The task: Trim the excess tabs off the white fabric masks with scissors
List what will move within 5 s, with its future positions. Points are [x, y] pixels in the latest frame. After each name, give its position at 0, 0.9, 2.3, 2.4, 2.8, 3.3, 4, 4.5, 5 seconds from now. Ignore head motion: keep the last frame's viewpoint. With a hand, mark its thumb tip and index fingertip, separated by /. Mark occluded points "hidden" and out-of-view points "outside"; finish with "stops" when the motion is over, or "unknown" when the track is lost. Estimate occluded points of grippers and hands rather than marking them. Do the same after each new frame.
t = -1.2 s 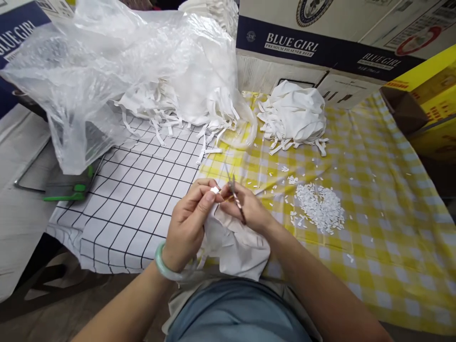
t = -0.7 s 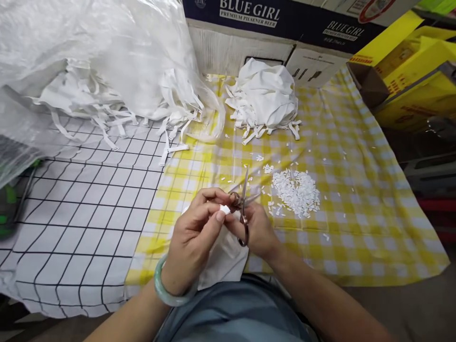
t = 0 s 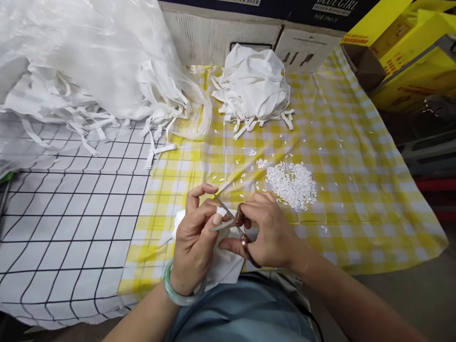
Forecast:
copper-handled metal scissors: [237, 221] [241, 220] [318, 59] [273, 107] [197, 178] [201, 255] [179, 220] [234, 231] [243, 229]
white fabric mask with straps: [219, 256] [221, 258] [271, 73] [262, 77] [262, 77] [262, 77] [262, 77] hidden hidden
white fabric mask with straps: hidden hidden hidden hidden [152, 117] [166, 184] [130, 197] [163, 217] [179, 209]
left hand: [218, 215]/[228, 224] [226, 215]/[235, 226] [194, 109]/[195, 100] [174, 119]/[172, 115] [175, 221]/[181, 228] [176, 240]/[186, 241] [106, 290]/[140, 291] [210, 228]/[224, 244] [223, 225]/[235, 239]
right hand: [219, 244]/[245, 232] [222, 238]/[250, 234] [288, 62]/[311, 52] [256, 113]/[273, 107] [173, 193]/[191, 186] [191, 263]/[200, 251] [146, 246]/[169, 227] [216, 256]/[242, 237] [227, 254]/[254, 244]

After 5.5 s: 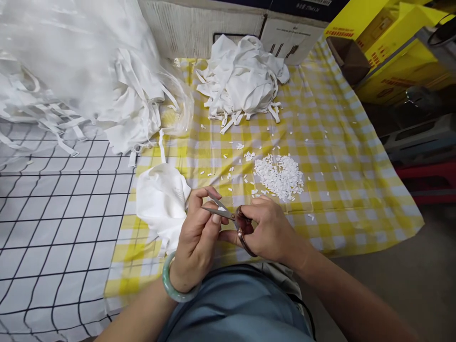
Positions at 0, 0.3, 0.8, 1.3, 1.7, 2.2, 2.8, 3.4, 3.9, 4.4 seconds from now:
copper-handled metal scissors: [234, 217] [271, 187] [239, 175] [143, 187] [161, 199] [120, 193] [172, 171] [220, 209] [226, 211] [226, 210]
white fabric mask with straps: [163, 201] [164, 201] [193, 217] [169, 218] [180, 197] [177, 222] [199, 216] [212, 222] [203, 220] [201, 220]
left hand: [217, 214]/[228, 226] [245, 198]/[250, 212] [154, 161]/[169, 161] outside [121, 253]/[153, 241] [80, 250]/[109, 258] [130, 234]/[144, 248] [193, 205]/[206, 219] [204, 208]/[215, 222] [207, 207]/[220, 218]
right hand: [221, 233]/[247, 233] [257, 194]/[279, 206] [219, 187]/[232, 178] [133, 205]/[136, 198] [158, 212]/[150, 205] [82, 252]/[119, 220] [145, 213]/[156, 199] [203, 232]/[230, 218] [210, 229]/[235, 221] [213, 226]/[236, 222]

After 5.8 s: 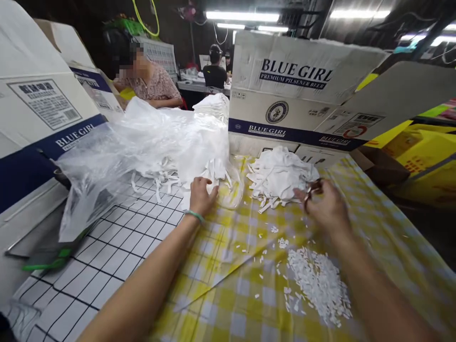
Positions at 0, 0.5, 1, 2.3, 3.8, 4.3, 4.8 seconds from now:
copper-handled metal scissors: [311, 191] [216, 230] [223, 328] [269, 321] [272, 251] [213, 306] outside
white fabric mask with straps: hidden [201, 173] [203, 207] [213, 258] hidden [152, 275] [128, 276]
left hand: [222, 183]/[220, 179] [194, 269]/[201, 271] [207, 314]/[210, 333] [253, 300]/[256, 325] unknown
right hand: [294, 186]/[307, 186] [201, 241]/[213, 238] [196, 341]/[214, 327] outside [251, 260]/[258, 240] [221, 302]/[213, 298] outside

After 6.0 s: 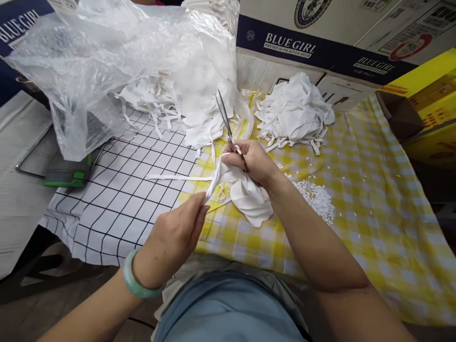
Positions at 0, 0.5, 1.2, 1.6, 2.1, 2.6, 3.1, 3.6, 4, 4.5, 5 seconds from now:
copper-handled metal scissors: [231, 139] [206, 161] [257, 210] [256, 211] [276, 214] [278, 223] [376, 32] [288, 169] [274, 168] [228, 198] [255, 196]
white fabric mask with straps: [244, 190] [231, 201] [249, 198] [249, 198] [247, 196] [230, 209] [300, 78] [297, 100] [297, 100] [297, 100] hidden
white fabric mask with straps: hidden hidden hidden hidden hidden hidden hidden [208, 121] [206, 103] [206, 178] [212, 191]
left hand: [205, 209]/[211, 196] [209, 190]/[223, 198] [245, 197]/[244, 214] [246, 201]/[248, 214] [272, 199]/[274, 215] [226, 203]/[221, 194] [302, 55]/[307, 41] [274, 163]/[269, 155] [212, 136]/[212, 141] [198, 213]/[205, 214] [212, 230]/[208, 248]
right hand: [225, 159]/[231, 160] [194, 177]/[202, 178] [242, 230]/[266, 224] [245, 227]/[265, 224] [263, 221]/[282, 231] [263, 231]/[269, 203] [351, 63]/[352, 66] [279, 177]/[282, 177] [258, 173]/[266, 177] [219, 207]/[221, 199] [231, 218]/[236, 203]

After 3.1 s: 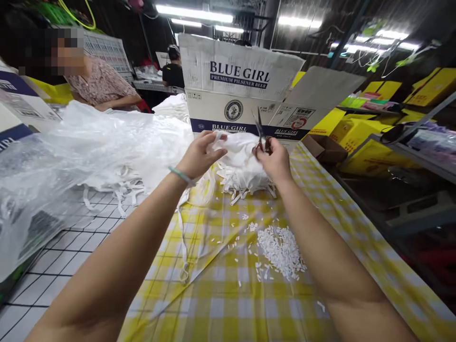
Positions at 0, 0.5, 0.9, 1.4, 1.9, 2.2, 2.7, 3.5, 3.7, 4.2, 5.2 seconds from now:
copper-handled metal scissors: [261, 134] [246, 225] [230, 230] [188, 280] [205, 277] [139, 289] [206, 282] [229, 291] [230, 291] [231, 291] [260, 257]
white fabric mask with straps: [239, 148] [243, 161] [243, 161] [243, 161] hidden hidden hidden hidden hidden hidden hidden
white fabric mask with straps: hidden [165, 200] [161, 187] [156, 269] [151, 296] [139, 301] [150, 283] [186, 265] [189, 263] [192, 262] [198, 280]
left hand: [222, 152]/[223, 144] [231, 223]/[227, 216] [171, 210]/[172, 215] [146, 322]/[159, 317] outside outside [162, 329]/[176, 335] [212, 279]/[217, 302] [213, 278]/[220, 301] [217, 280]/[224, 299] [171, 239]/[187, 230]
right hand: [256, 149]/[259, 148] [239, 235]/[244, 233] [216, 240]/[226, 241] [179, 298]/[181, 284] [182, 317]/[188, 292] [149, 296]/[139, 293] [188, 293]/[199, 285] [216, 321]/[239, 307] [218, 321]/[239, 306] [216, 319]/[240, 308] [242, 268]/[252, 266]

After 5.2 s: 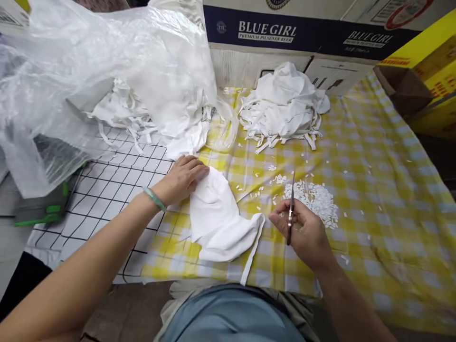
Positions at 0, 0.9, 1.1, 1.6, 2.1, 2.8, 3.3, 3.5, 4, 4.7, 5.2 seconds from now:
copper-handled metal scissors: [291, 210] [211, 210] [218, 206] [215, 206] [225, 210] [213, 229] [240, 237] [240, 237] [240, 236] [293, 239] [315, 60]
white fabric mask with straps: [219, 219] [192, 224] [198, 228] [211, 228] [207, 229] [193, 235] [201, 219] [202, 218] [203, 219] [225, 224] [255, 94]
left hand: [191, 179]/[207, 172] [131, 244]/[146, 250] [154, 262]/[167, 257] [210, 230]/[212, 229] [186, 254]/[197, 254] [190, 231]/[204, 249] [219, 227]/[224, 247] [219, 228]/[226, 248] [223, 231]/[230, 251] [232, 227]/[231, 237] [238, 113]/[249, 101]
right hand: [269, 217]/[279, 216] [204, 219]/[207, 211] [208, 223]/[210, 214] [216, 224]/[216, 219] [226, 215]/[221, 214] [187, 252]/[201, 239] [222, 263]/[247, 253] [224, 259]/[250, 254] [224, 257]/[250, 254] [264, 255]/[280, 237] [266, 103]/[275, 94]

